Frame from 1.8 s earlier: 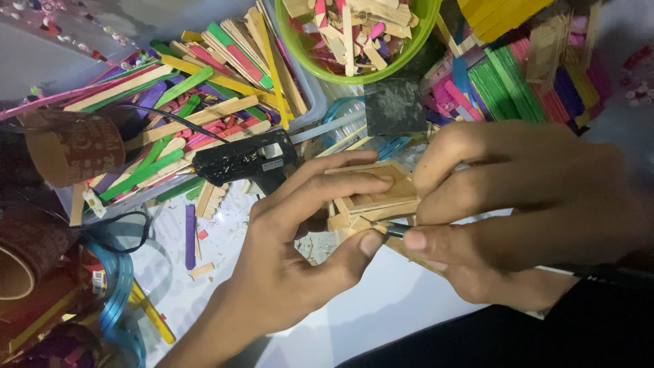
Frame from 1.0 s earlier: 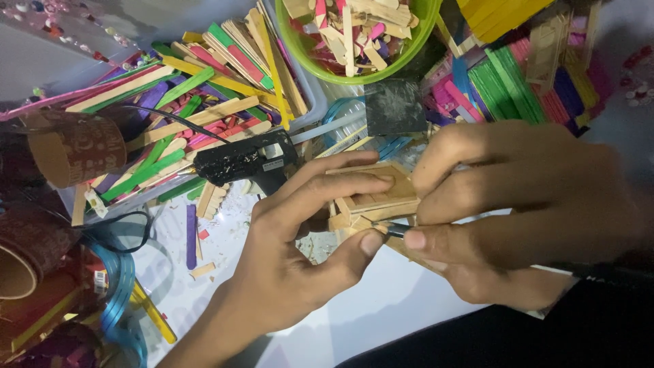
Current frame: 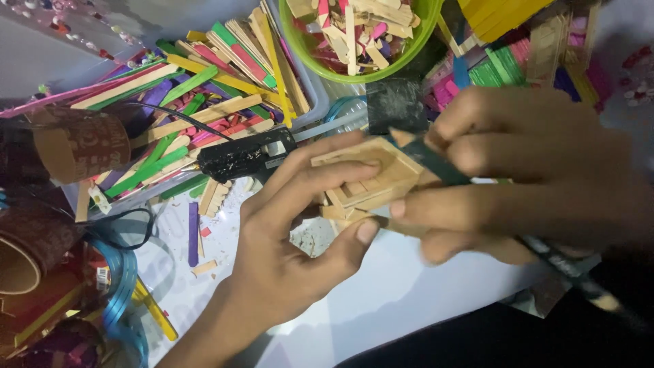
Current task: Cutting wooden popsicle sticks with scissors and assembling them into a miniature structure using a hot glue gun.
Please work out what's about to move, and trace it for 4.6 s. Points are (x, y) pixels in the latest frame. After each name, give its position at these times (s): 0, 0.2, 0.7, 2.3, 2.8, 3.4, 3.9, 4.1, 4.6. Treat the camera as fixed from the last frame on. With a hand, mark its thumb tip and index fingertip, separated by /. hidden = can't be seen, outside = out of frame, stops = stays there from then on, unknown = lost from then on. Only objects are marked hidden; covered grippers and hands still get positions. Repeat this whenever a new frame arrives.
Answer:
miniature popsicle stick structure: (370, 179) (350, 162) (351, 227) (362, 247) stops
dark green pencil: (516, 230) (458, 227) (516, 182) (627, 233) (487, 259) (479, 225) (478, 231) (477, 229) (474, 227)
plain wooden popsicle stick piece: (363, 218) (355, 200) (381, 166) hidden (326, 209) (346, 215) stops
clear plastic triangle ruler: hidden hidden hidden (508, 154) (305, 238) (312, 208) (303, 207) (302, 205) (301, 200)
left hand: (370, 221)/(369, 170) (350, 202)/(348, 150) (356, 246)/(355, 219) (329, 296)/(324, 323) (317, 217)/(319, 204) (343, 211)/(338, 198) (344, 206)/(338, 196) (344, 204)/(335, 197) (342, 198)/(334, 192)
right hand: (418, 253)/(397, 208) (380, 220)/(373, 204) (393, 180)/(397, 161) (540, 203)/(551, 164) (378, 243)/(365, 197) (377, 209)/(368, 169) stops

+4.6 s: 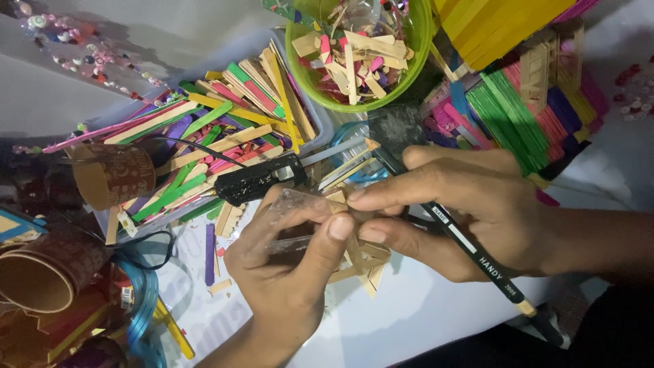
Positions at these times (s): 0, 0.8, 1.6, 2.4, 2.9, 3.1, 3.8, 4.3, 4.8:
dark green pencil: (462, 241) (527, 207) (508, 212) (430, 238) (428, 236) stops
plain wooden popsicle stick piece: (348, 235) (351, 243) (359, 247) (342, 241) (343, 238) stops
clear plastic triangle ruler: (305, 220) (322, 221) (335, 220) (313, 212) stops
left hand: (342, 217)/(335, 211) (350, 216)/(343, 224) (361, 222)/(355, 219) (346, 216)/(341, 211) (347, 215)/(343, 203) stops
right hand: (370, 229)/(362, 186) (462, 222)/(404, 195) (424, 210)/(391, 203) (365, 232)/(360, 180) (365, 233)/(359, 179) (364, 233)/(361, 179) (365, 234)/(360, 178) stops

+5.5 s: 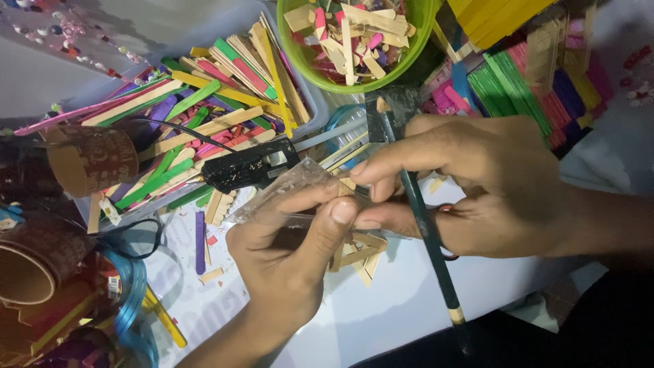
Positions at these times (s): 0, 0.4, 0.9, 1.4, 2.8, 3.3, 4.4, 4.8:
dark green pencil: (424, 225) (423, 224) (513, 203) (508, 199) (509, 213) (506, 214) (509, 224) (514, 218)
plain wooden popsicle stick piece: (340, 225) (340, 225) (343, 229) (346, 237) stops
clear plastic triangle ruler: (309, 195) (310, 195) (317, 202) (324, 207) (330, 212) (328, 210) (322, 211) (322, 211)
left hand: (344, 207)/(342, 189) (345, 207)/(338, 189) (349, 205)/(343, 192) (351, 207)/(348, 194) (356, 209)/(355, 197) (353, 208)/(353, 193) (351, 211)/(351, 200) (350, 210)/(351, 201)
right hand: (359, 227)/(360, 168) (358, 225)/(359, 167) (450, 207)/(379, 147) (408, 209)/(383, 183) (386, 214)/(376, 200) (387, 209)/(370, 195) (381, 224)/(375, 212) (389, 221)/(378, 207)

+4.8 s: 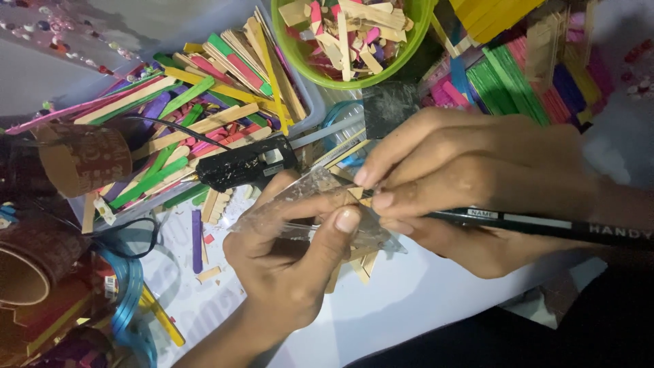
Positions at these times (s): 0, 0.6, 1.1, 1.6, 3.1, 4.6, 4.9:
dark green pencil: (514, 219) (511, 216) (512, 219) (478, 229) (510, 241) stops
plain wooden popsicle stick piece: (343, 239) (346, 239) (345, 240) (331, 227) (293, 198) (282, 231) (287, 234)
clear plastic triangle ruler: (319, 210) (326, 209) (325, 209) (299, 205) hidden hidden hidden
black and red scissors: (435, 249) (435, 249) (435, 249) (435, 249) (427, 201) (354, 188) (355, 194)
left hand: (347, 209)/(348, 200) (351, 208)/(351, 195) (350, 208)/(349, 192) (335, 207)/(334, 200) (295, 202)/(297, 159) (290, 204)/(280, 173) (291, 209)/(284, 185)
right hand: (386, 221)/(375, 206) (383, 208)/(372, 197) (378, 210)/(366, 200) (386, 240)/(378, 188) (475, 231)/(436, 191) (380, 266)/(321, 147) (384, 280)/(313, 146)

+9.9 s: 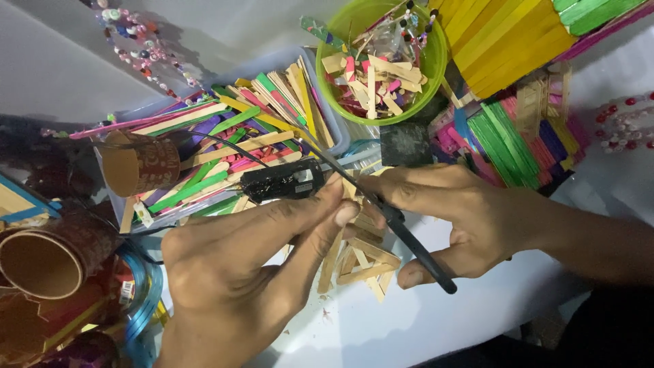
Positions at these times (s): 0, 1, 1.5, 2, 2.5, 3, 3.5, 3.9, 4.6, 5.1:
miniature popsicle stick structure: (368, 255) (368, 255) (368, 255) (368, 255) (368, 255) (368, 255) (368, 255) (368, 255) (367, 277) (461, 181)
plain wooden popsicle stick piece: (335, 237) (335, 237) (337, 233) (339, 230) (335, 218) (346, 221) (363, 233) (359, 245) (352, 265) (383, 242)
black and red scissors: (389, 213) (388, 211) (387, 208) (391, 204) (425, 113) (463, 190) (442, 216) stops
black sandpaper square: (406, 144) (406, 144) (406, 144) (406, 144) (406, 144) (406, 144) (406, 144) (406, 207) (370, 206) (370, 206)
left hand: (345, 212)/(340, 192) (348, 214)/(342, 187) (348, 212)/(339, 189) (347, 211)/(334, 185) (343, 205)/(318, 143) (357, 226)/(335, 208) (366, 244)/(372, 220) (356, 253)/(358, 236) (353, 244)/(337, 235) (366, 239)/(340, 236)
right hand: (406, 286)/(352, 177) (401, 283)/(352, 182) (396, 278)/(350, 181) (392, 275)/(354, 175) (407, 196)/(393, 97) (510, 215)/(514, 226) (409, 184)/(411, 142) (419, 193)/(417, 169) (380, 316)/(346, 251) (461, 235)/(454, 193)

